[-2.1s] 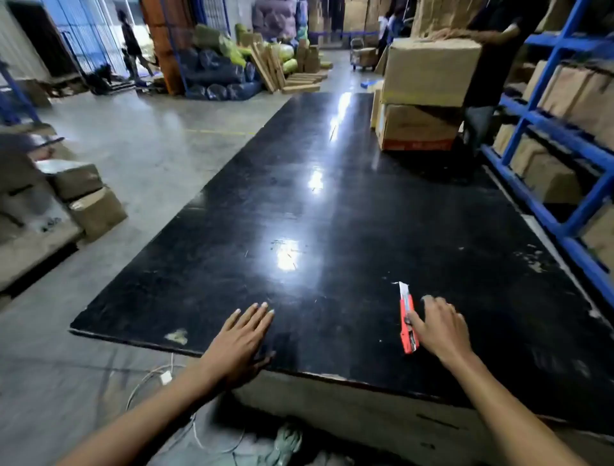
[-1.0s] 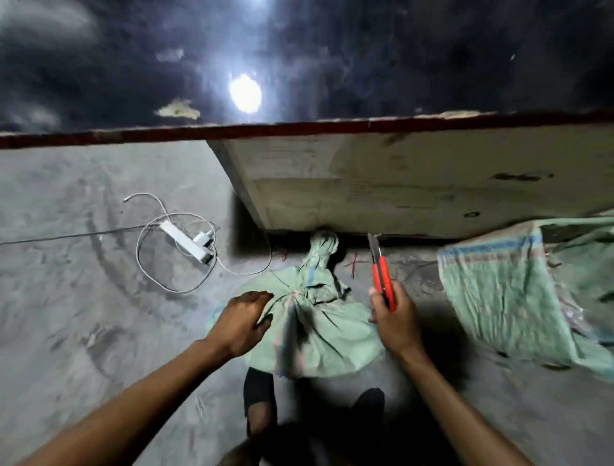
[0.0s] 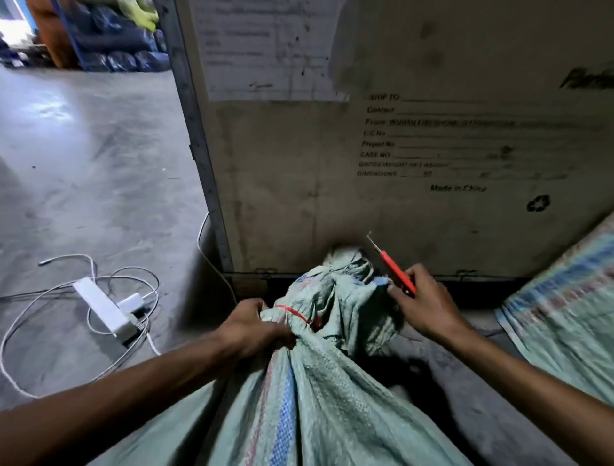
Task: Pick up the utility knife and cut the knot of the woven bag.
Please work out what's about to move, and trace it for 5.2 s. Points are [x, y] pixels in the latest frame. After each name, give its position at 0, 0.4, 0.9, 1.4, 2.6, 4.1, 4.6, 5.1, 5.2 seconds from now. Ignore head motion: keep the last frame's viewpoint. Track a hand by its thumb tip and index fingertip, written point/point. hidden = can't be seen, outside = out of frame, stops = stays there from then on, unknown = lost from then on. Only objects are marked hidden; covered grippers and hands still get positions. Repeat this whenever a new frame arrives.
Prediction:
red utility knife: [403, 277] [372, 307] [364, 350] [363, 350] [365, 352] [370, 341] [364, 351] [358, 349] [355, 347]
green striped woven bag: [302, 380] [310, 398] [307, 414] [305, 416] [303, 422] [311, 421] [310, 424] stops
left hand: [296, 339]/[277, 324] [311, 323]/[303, 315] [299, 325]/[289, 319] [302, 328]/[293, 319] [303, 332]/[297, 325] [306, 319]/[293, 310] [306, 326]/[289, 306] stops
right hand: [388, 286]/[402, 287] [358, 307]/[375, 321] [347, 361]/[357, 347] [345, 360]/[355, 341] [348, 363]/[361, 356] [347, 342]/[371, 357] [342, 356]/[364, 361] [338, 351]/[360, 349] [336, 347]/[357, 336]

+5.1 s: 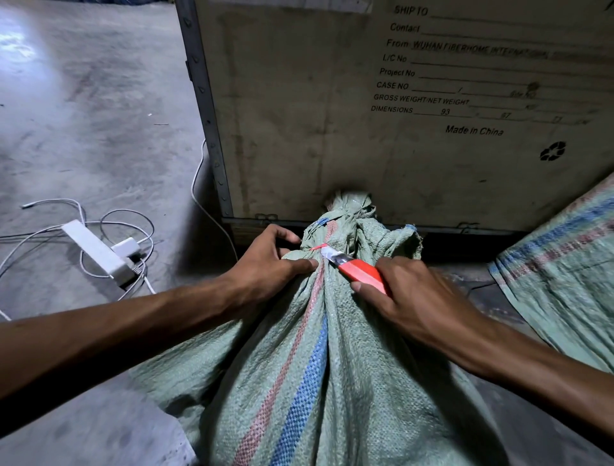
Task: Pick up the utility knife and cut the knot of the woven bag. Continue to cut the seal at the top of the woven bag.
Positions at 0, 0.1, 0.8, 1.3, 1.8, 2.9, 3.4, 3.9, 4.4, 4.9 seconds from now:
red utility knife: [371, 279] [368, 277] [370, 244] [426, 166] [425, 171] [373, 176] [362, 202] [422, 149] [407, 145] [403, 156]
green striped woven bag: [321, 351] [322, 351] [328, 343] [339, 260] [340, 258] [322, 262] [312, 265] [315, 256] [333, 250] [323, 249]
left hand: [318, 261]/[300, 241] [317, 262]/[299, 242] [331, 279]/[323, 267] [306, 109]/[319, 140] [299, 106]/[307, 121] [300, 117]/[291, 158] [289, 127]/[278, 163] [283, 115]/[292, 155] [344, 168]/[329, 145] [329, 129]/[336, 146]
right hand: [350, 281]/[370, 281] [348, 277]/[367, 270] [343, 242]/[364, 261] [383, 203]/[400, 181] [392, 193]/[395, 179] [351, 167]/[368, 205] [339, 198]/[355, 235] [378, 144]/[394, 181] [362, 160]/[380, 161] [358, 164]/[378, 162]

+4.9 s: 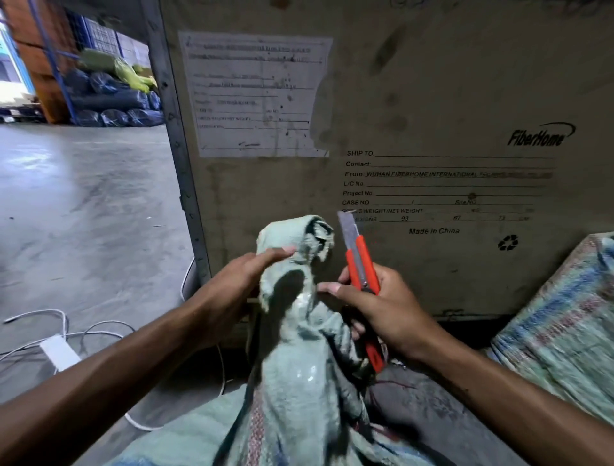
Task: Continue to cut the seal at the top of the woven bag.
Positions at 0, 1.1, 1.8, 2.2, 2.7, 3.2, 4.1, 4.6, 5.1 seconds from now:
red utility knife: [363, 279] [331, 306] [323, 308] [325, 324] [374, 270] [365, 262] [368, 272] [382, 268] [347, 290]
green striped woven bag: [297, 375] [289, 387] [289, 395] [287, 395] [306, 375] [315, 378] [315, 379] [317, 367] [283, 380]
left hand: [297, 257]/[306, 268] [272, 261]/[277, 261] [273, 259]/[275, 260] [266, 261]/[269, 256] [281, 254]/[293, 255] [304, 299]/[307, 262] [301, 310]/[309, 280] [299, 297]/[297, 268] [299, 266]/[295, 286]
right hand: [324, 287]/[342, 285] [312, 306]/[332, 330] [308, 305]/[322, 328] [310, 326]/[333, 347] [332, 274]/[351, 276] [329, 278]/[332, 265] [334, 302]/[348, 283] [342, 287]/[359, 271] [304, 313]/[325, 296]

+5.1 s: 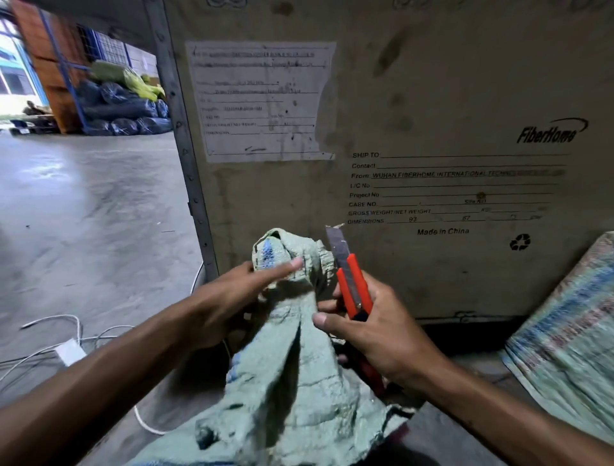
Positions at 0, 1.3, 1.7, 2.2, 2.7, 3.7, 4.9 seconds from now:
red utility knife: [355, 293] [344, 307] [335, 321] [393, 282] [370, 276] [376, 285] [385, 286]
green striped woven bag: [293, 384] [291, 396] [284, 400] [281, 384] [295, 385] [291, 381] [296, 396]
left hand: [307, 270]/[303, 290] [278, 278]/[282, 268] [273, 273]/[274, 256] [261, 263]/[268, 253] [323, 299]/[286, 255] [291, 304]/[304, 263] [308, 304]/[303, 270]
right hand: [312, 316]/[333, 300] [319, 304]/[346, 333] [316, 321]/[347, 349] [344, 281]/[374, 301] [324, 295]/[338, 282] [341, 313]/[347, 296] [344, 302]/[363, 288]

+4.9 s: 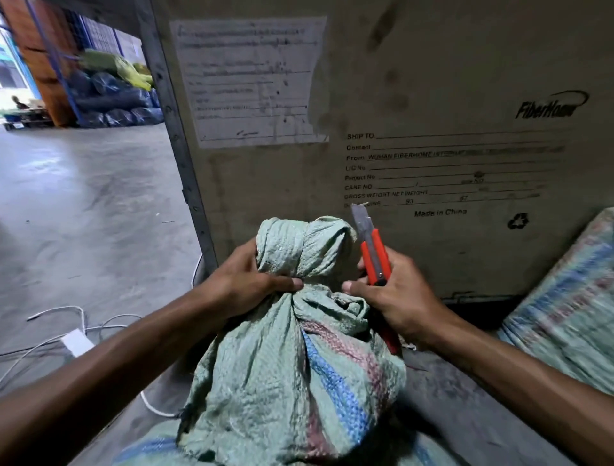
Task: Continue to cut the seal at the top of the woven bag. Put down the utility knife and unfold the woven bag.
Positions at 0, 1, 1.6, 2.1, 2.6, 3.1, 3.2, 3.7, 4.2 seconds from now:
red utility knife: [376, 264] outside outside stops
green striped woven bag: [293, 375] outside [342, 379] [330, 380] [327, 390] [315, 408] [314, 410] [321, 384] [329, 361]
left hand: [303, 286]/[297, 254] [418, 322]/[402, 327] [288, 248]/[301, 271] [308, 343]/[332, 321] [314, 321]/[324, 290] [328, 338]/[316, 299] [315, 339]/[312, 304] [299, 314]/[307, 290] [325, 278]/[322, 269]
right hand: [339, 283]/[357, 269] [546, 459]/[558, 443] [398, 236]/[388, 239] [463, 242]/[448, 242] [347, 311]/[353, 242] [375, 303]/[360, 298] [396, 293]/[382, 297] [425, 252]/[413, 217] [369, 229]/[343, 249]

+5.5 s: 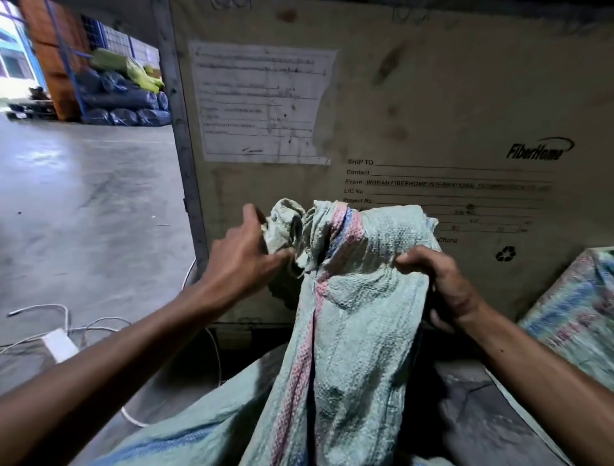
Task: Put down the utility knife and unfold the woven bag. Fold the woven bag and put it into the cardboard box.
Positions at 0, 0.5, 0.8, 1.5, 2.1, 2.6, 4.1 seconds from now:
green striped woven bag: [331, 360] [326, 361] [335, 364] [353, 385] [346, 401] [329, 407] hidden
left hand: [295, 245]/[268, 225] [291, 199]/[290, 183] [313, 185]/[318, 167] [361, 331]/[343, 331] [322, 296]/[300, 312] [352, 324]/[328, 311] unknown
right hand: [389, 258]/[385, 265] [374, 238]/[363, 274] [395, 189]/[431, 234] [421, 239]/[405, 230] [487, 241]/[490, 257] [377, 268]/[398, 276] unknown

